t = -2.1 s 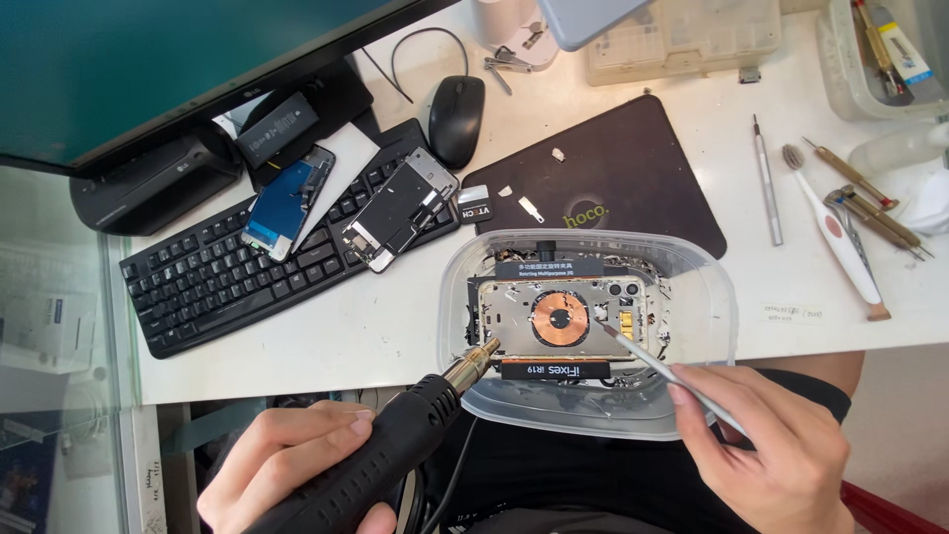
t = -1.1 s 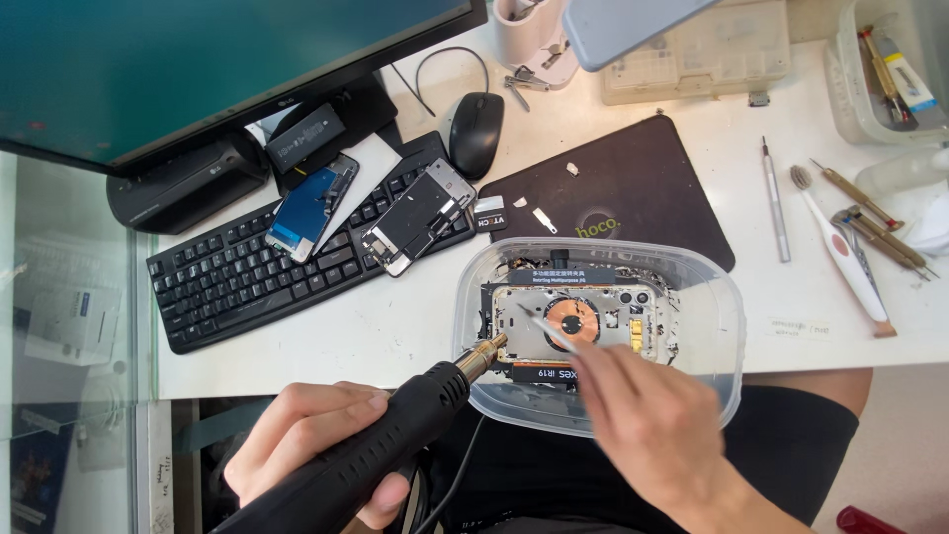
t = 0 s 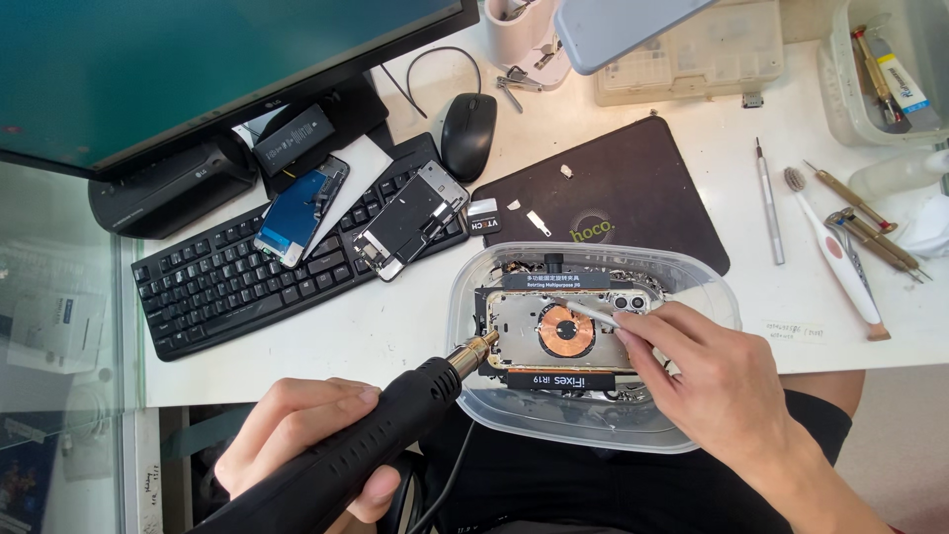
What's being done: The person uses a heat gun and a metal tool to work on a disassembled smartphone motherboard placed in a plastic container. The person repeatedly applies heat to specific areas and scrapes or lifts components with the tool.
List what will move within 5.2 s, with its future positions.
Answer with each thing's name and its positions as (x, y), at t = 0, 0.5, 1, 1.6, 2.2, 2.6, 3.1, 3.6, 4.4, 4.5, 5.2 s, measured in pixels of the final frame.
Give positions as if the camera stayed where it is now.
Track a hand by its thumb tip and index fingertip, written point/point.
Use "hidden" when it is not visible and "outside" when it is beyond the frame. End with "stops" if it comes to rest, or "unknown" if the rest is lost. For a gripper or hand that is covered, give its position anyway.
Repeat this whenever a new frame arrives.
black heat gun: (359, 444) (331, 453) (295, 427) (293, 424) (289, 429) (289, 431) (286, 432) stops
silver metal scraping knife: (605, 317) (608, 313) (611, 306) (605, 299) (600, 305) (600, 306) (594, 305) (577, 311) (572, 307) (574, 307) (564, 306)
left hand: (406, 453)/(364, 396) (420, 452)/(378, 390) (400, 404)/(373, 353) (393, 406)/(364, 354) (388, 406)/(362, 352) (392, 406)/(365, 355) (393, 406)/(362, 355) (373, 412)/(347, 361) (382, 409)/(350, 357) stops
right hand: (626, 341)/(625, 320) (632, 333)/(623, 313) (642, 329)/(617, 306) (623, 319)/(610, 302) (621, 322)/(604, 305) (624, 321)/(608, 306) (619, 322)/(602, 302) (598, 335)/(581, 311) (594, 327)/(574, 306) (597, 326)/(579, 305) (588, 326)/(570, 304)

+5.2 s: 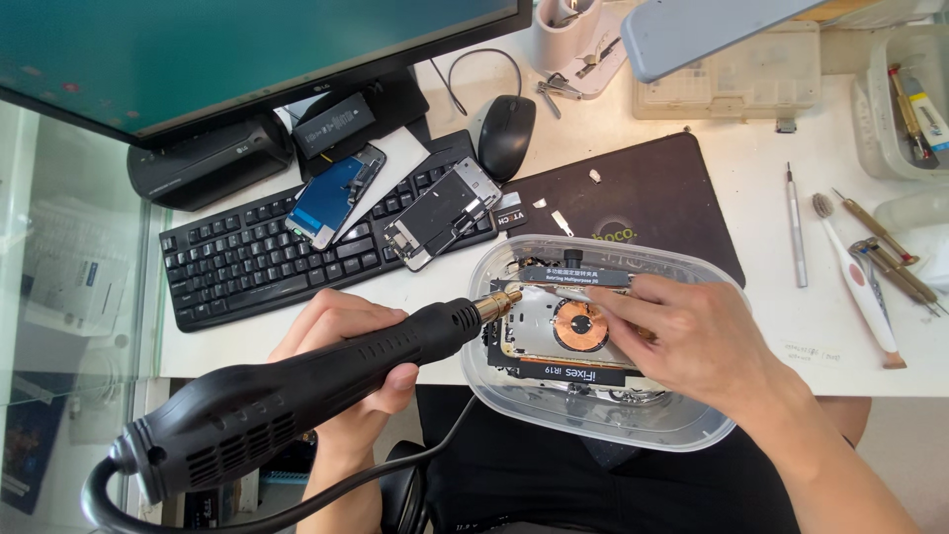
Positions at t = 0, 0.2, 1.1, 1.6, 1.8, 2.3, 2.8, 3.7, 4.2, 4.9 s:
silver metal scraping knife: (589, 295) (586, 294) (564, 307) (561, 327) (560, 326) (558, 324) (560, 325) (556, 324) (550, 322) (548, 323)
right hand: (611, 315)/(594, 294) (603, 319)/(587, 293) (587, 336)/(566, 302) (580, 355)/(562, 316) (579, 356)/(562, 316) (576, 354)/(558, 315) (581, 352)/(562, 315) (572, 358)/(558, 317) (566, 360)/(551, 316) (565, 354)/(549, 314)

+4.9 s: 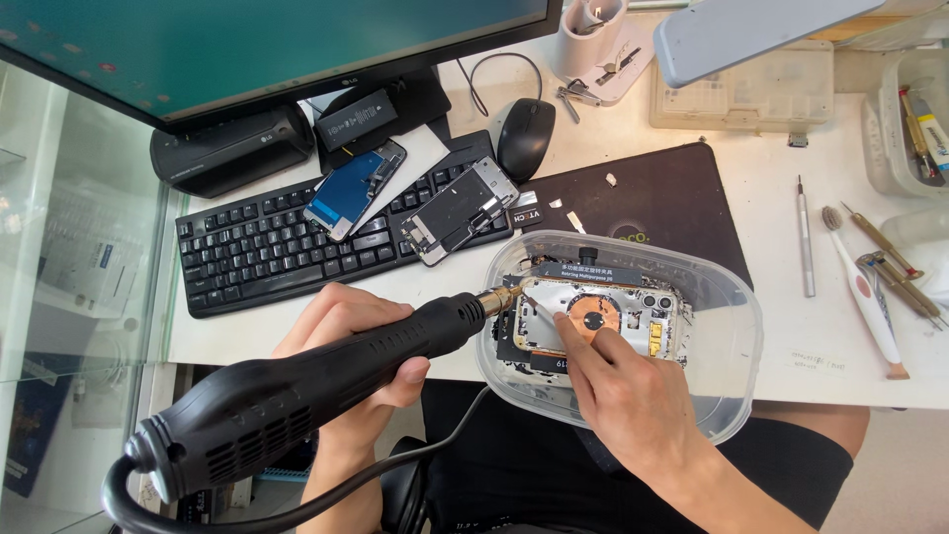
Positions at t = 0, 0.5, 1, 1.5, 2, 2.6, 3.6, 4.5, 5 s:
black heat gun: (335, 375) (331, 377) (329, 382) (328, 393) (432, 385) (412, 449) (458, 421) (460, 405) (455, 400)
silver metal scraping knife: (558, 326) (552, 345) (560, 347) (563, 367) (755, 388) (727, 368) (691, 376) (753, 372) (755, 346)
left hand: (440, 351)/(400, 307) (437, 352)/(397, 308) (441, 350)/(400, 313) (439, 369)/(399, 326) (454, 403)/(423, 355) (373, 428)/(381, 427) (430, 410)/(437, 393) (463, 397)/(465, 370) (501, 408)/(464, 356)
right hand: (573, 358)/(559, 317) (565, 377)/(553, 338) (570, 377)/(560, 337) (578, 397)/(566, 359) (753, 400)/(757, 361) (726, 383)/(735, 350) (692, 389)/(698, 360) (766, 381)/(756, 361) (763, 359)/(769, 346)

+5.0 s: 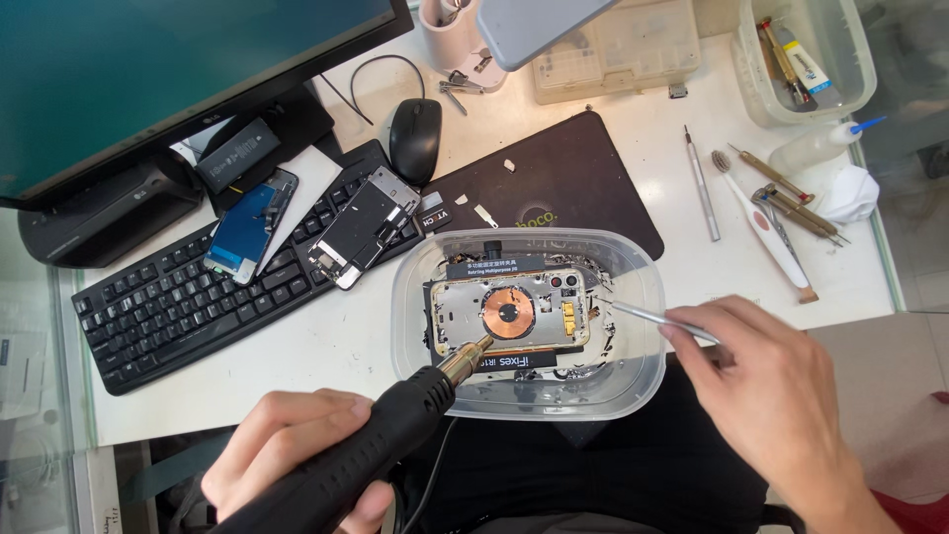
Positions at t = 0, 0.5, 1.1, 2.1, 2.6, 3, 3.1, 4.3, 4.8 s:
black heat gun: (344, 467) (302, 483) (341, 448) (384, 407) stops
silver metal scraping knife: (664, 320) (664, 329) (644, 292) (630, 268) stops
left hand: (392, 465)/(354, 412) (394, 463)/(351, 402) (449, 432)/(411, 370) (474, 395)/(429, 346) (474, 396)/(428, 347) (479, 399)/(432, 348) (480, 400)/(433, 349) (478, 407)/(431, 350) (482, 399)/(434, 349)
right hand: (672, 333)/(677, 317) (667, 335)/(669, 311) (651, 289)/(651, 272) (637, 260)/(665, 196) (646, 259)/(673, 195) (640, 256)/(666, 192) (640, 255)/(663, 192) (635, 266)/(663, 211) (645, 259)/(673, 207)

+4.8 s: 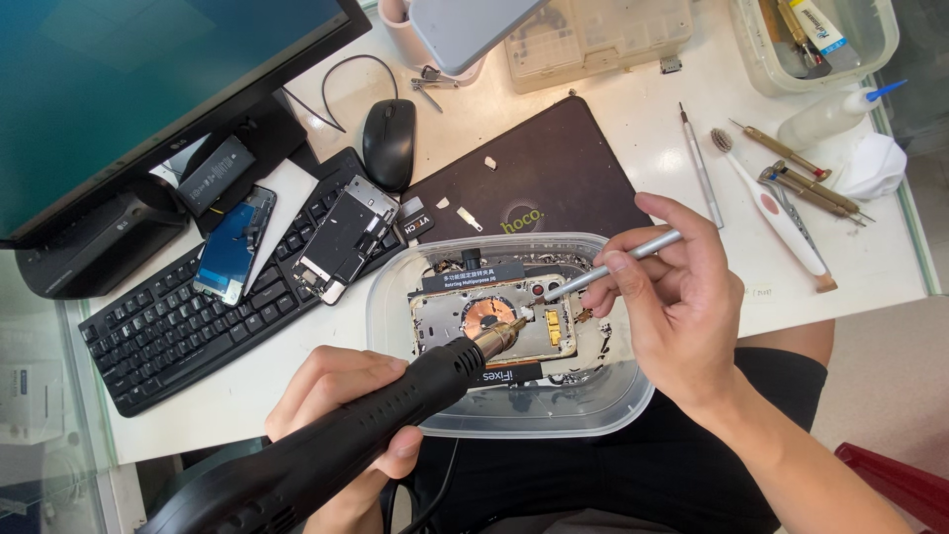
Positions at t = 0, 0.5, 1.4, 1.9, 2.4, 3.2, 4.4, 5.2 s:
black heat gun: (332, 442) (333, 444) (331, 448) (337, 456) (265, 530) outside (379, 459) (437, 444)
silver metal scraping knife: (605, 270) (599, 268) (591, 266) (704, 330) (750, 351) (705, 420) (579, 231) (557, 232)
left hand: (431, 425)/(393, 370) (432, 430)/(392, 373) (432, 436)/(392, 378) (411, 458)/(379, 390) outside/(280, 449) (462, 522)/(416, 516) (428, 480)/(388, 414) (412, 463)/(395, 436)
right hand: (614, 258)/(640, 200) (605, 254)/(622, 194) (597, 256)/(605, 187) (717, 321)/(771, 310) (767, 369)/(780, 369) (733, 435)/(709, 410) (584, 204)/(580, 145) (560, 224)/(552, 164)

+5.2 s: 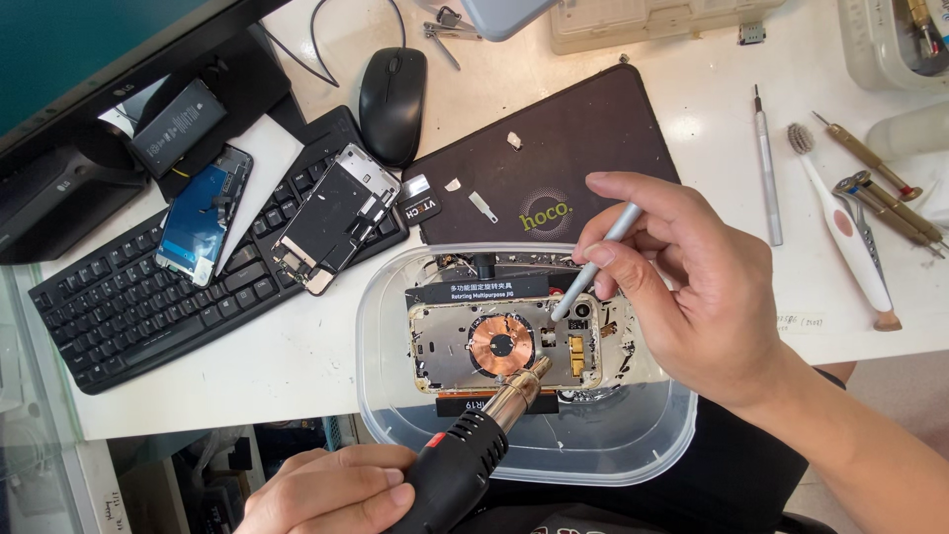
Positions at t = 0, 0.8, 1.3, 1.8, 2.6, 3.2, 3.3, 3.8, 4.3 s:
black heat gun: (442, 482) (437, 480) (395, 498) outside outside (680, 495) (675, 467) (611, 396) (617, 393)
silver metal scraping knife: (596, 263) (617, 270) (716, 393) (695, 508) (768, 460) outside (674, 502) (628, 419) hidden
left hand: (413, 498)/(397, 474) (407, 500)/(391, 474) (383, 505)/(371, 477) outside/(358, 490) outside/(324, 501) (665, 502)/(709, 522) (657, 469)/(698, 482) (638, 384)/(665, 379) (612, 335)/(606, 311)
right hand: (599, 252)/(600, 184) (628, 249)/(628, 183) (725, 395)/(779, 400) (686, 513)/(716, 504) (741, 430)/(729, 402) outside/(701, 529) (658, 497)/(637, 491) (603, 378)/(605, 377) (617, 348)/(635, 359)

